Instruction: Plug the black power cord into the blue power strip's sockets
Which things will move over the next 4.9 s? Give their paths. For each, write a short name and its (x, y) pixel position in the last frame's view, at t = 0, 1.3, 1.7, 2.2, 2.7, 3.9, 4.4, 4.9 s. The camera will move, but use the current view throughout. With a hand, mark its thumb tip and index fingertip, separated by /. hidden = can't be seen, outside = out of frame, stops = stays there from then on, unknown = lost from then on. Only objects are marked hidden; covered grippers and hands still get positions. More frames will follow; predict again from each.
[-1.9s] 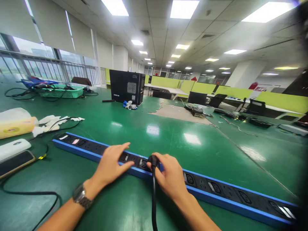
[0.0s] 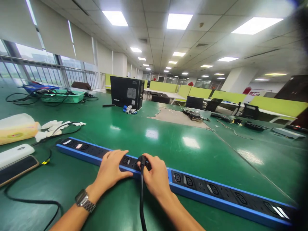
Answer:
black power cord with plug: (142, 173) (170, 185) (167, 175) (135, 175) (163, 181) (128, 172) (166, 183) (179, 187)
left hand: (130, 172)/(128, 152) (149, 179)/(151, 156) (130, 174)/(130, 152) (131, 172)/(139, 155) (161, 171)/(166, 165) (129, 165)/(133, 154) (164, 175)/(166, 163) (158, 180)/(162, 164)
right hand: (143, 163)/(143, 157) (170, 176)/(166, 165) (157, 165)/(157, 160) (138, 166)/(134, 158) (187, 174)/(184, 165) (135, 165)/(132, 158) (167, 192)/(171, 165) (178, 176)/(176, 168)

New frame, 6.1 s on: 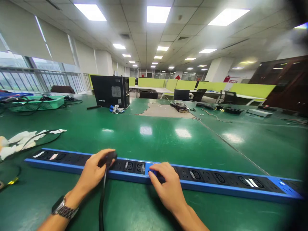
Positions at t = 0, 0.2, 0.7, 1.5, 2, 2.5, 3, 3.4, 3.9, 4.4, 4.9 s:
black power cord with plug: (107, 169) (141, 181) (167, 179) (154, 183) (120, 168) (101, 174) (111, 177) (160, 188) (163, 175) (159, 180) (147, 176)
left hand: (116, 160)/(116, 152) (139, 171)/(139, 156) (140, 174)/(142, 155) (147, 177)/(151, 164) (125, 157)/(123, 149) (113, 164)/(112, 155) (120, 168)/(120, 158) (149, 172)/(148, 161) (143, 171)/(144, 158) (152, 174)/(159, 162) (143, 166)/(148, 158)
right hand: (151, 173)/(148, 170) (149, 179)/(149, 161) (159, 169)/(157, 159) (156, 174)/(149, 162) (157, 175)/(151, 164) (153, 175)/(148, 170) (152, 176)/(148, 171) (145, 188)/(147, 162) (155, 164)/(155, 158) (160, 172)/(156, 153) (168, 163)/(164, 156)

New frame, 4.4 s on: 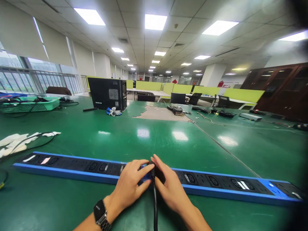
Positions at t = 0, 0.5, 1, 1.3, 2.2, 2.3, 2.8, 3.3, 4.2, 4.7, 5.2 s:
black power cord with plug: (154, 184) (142, 180) (149, 185) (148, 183) (119, 183) (109, 176) (108, 181) (105, 180) (151, 186) (162, 178) (197, 178)
left hand: (148, 178)/(155, 165) (139, 169)/(144, 162) (144, 176)/(149, 168) (137, 180)/(140, 163) (118, 174)/(124, 167) (112, 168)/(115, 158) (110, 170)/(116, 161) (110, 170)/(115, 160) (146, 175)/(152, 166) (142, 183)/(143, 160) (147, 183)/(140, 163)
right hand: (155, 176)/(152, 156) (163, 166)/(159, 159) (154, 179)/(148, 164) (149, 176)/(144, 165) (137, 187)/(129, 182) (141, 184)/(134, 180) (154, 172)/(150, 172) (157, 170)/(154, 170) (160, 168)/(156, 167) (160, 168)/(160, 159) (178, 163)/(178, 166)

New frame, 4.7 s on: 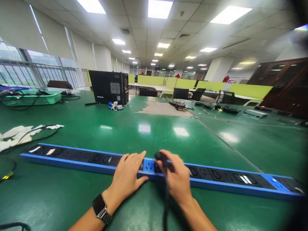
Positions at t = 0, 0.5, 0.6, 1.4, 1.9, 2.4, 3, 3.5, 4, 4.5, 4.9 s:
black power cord with plug: (166, 171) (200, 173) (198, 175) (195, 176) (191, 179) (192, 183) (195, 180) (195, 181) (195, 181) (209, 182) (165, 170)
left hand: (145, 175)/(147, 153) (150, 175)/(143, 157) (151, 175)/(143, 157) (150, 175)/(143, 157) (150, 176)/(143, 157) (150, 175)/(143, 157) (154, 173)/(145, 156) (153, 174)/(145, 156) stops
right hand: (164, 162)/(163, 153) (182, 157)/(181, 161) (182, 159)/(181, 162) (179, 163)/(179, 162) (178, 168)/(180, 162) (179, 171)/(181, 163) (180, 167)/(184, 161) (181, 166)/(185, 162) (181, 166)/(184, 163) (190, 165)/(190, 160) (152, 158)/(155, 161)

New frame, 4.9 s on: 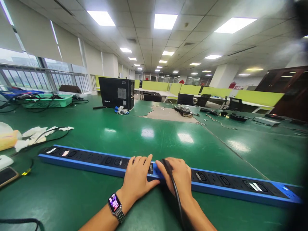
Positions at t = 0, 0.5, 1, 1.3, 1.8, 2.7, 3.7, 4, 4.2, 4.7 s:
black power cord with plug: (171, 176) (163, 179) (161, 181) (162, 182) (162, 184) (115, 171) (120, 182) (121, 179) (122, 177) (171, 171)
left hand: (159, 181)/(154, 157) (154, 179)/(153, 158) (152, 179)/(153, 159) (154, 181)/(158, 161) (157, 172)/(165, 164) (123, 164)/(127, 155) (140, 154)/(135, 165) (135, 147)/(134, 156) (122, 142)/(127, 149) (122, 143)/(120, 156)
right hand: (158, 163)/(161, 166) (155, 169)/(157, 164) (158, 173)/(156, 165) (161, 179)/(157, 164) (164, 181)/(160, 165) (158, 180)/(161, 164) (158, 181)/(161, 163) (150, 179)/(153, 163) (128, 173)/(131, 160) (158, 156)/(156, 155)

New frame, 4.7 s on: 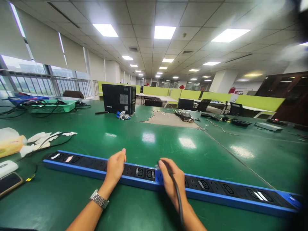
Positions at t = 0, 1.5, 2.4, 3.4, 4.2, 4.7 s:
black power cord with plug: (173, 178) (165, 198) (164, 196) (163, 187) stops
left hand: (125, 149)/(123, 162) (136, 162)/(136, 167) (144, 163)/(142, 167) stops
right hand: (160, 163)/(158, 162) (152, 164)/(152, 170) (150, 163)/(150, 172) (157, 175)/(160, 172) (157, 172)/(160, 174) (158, 172)/(160, 173)

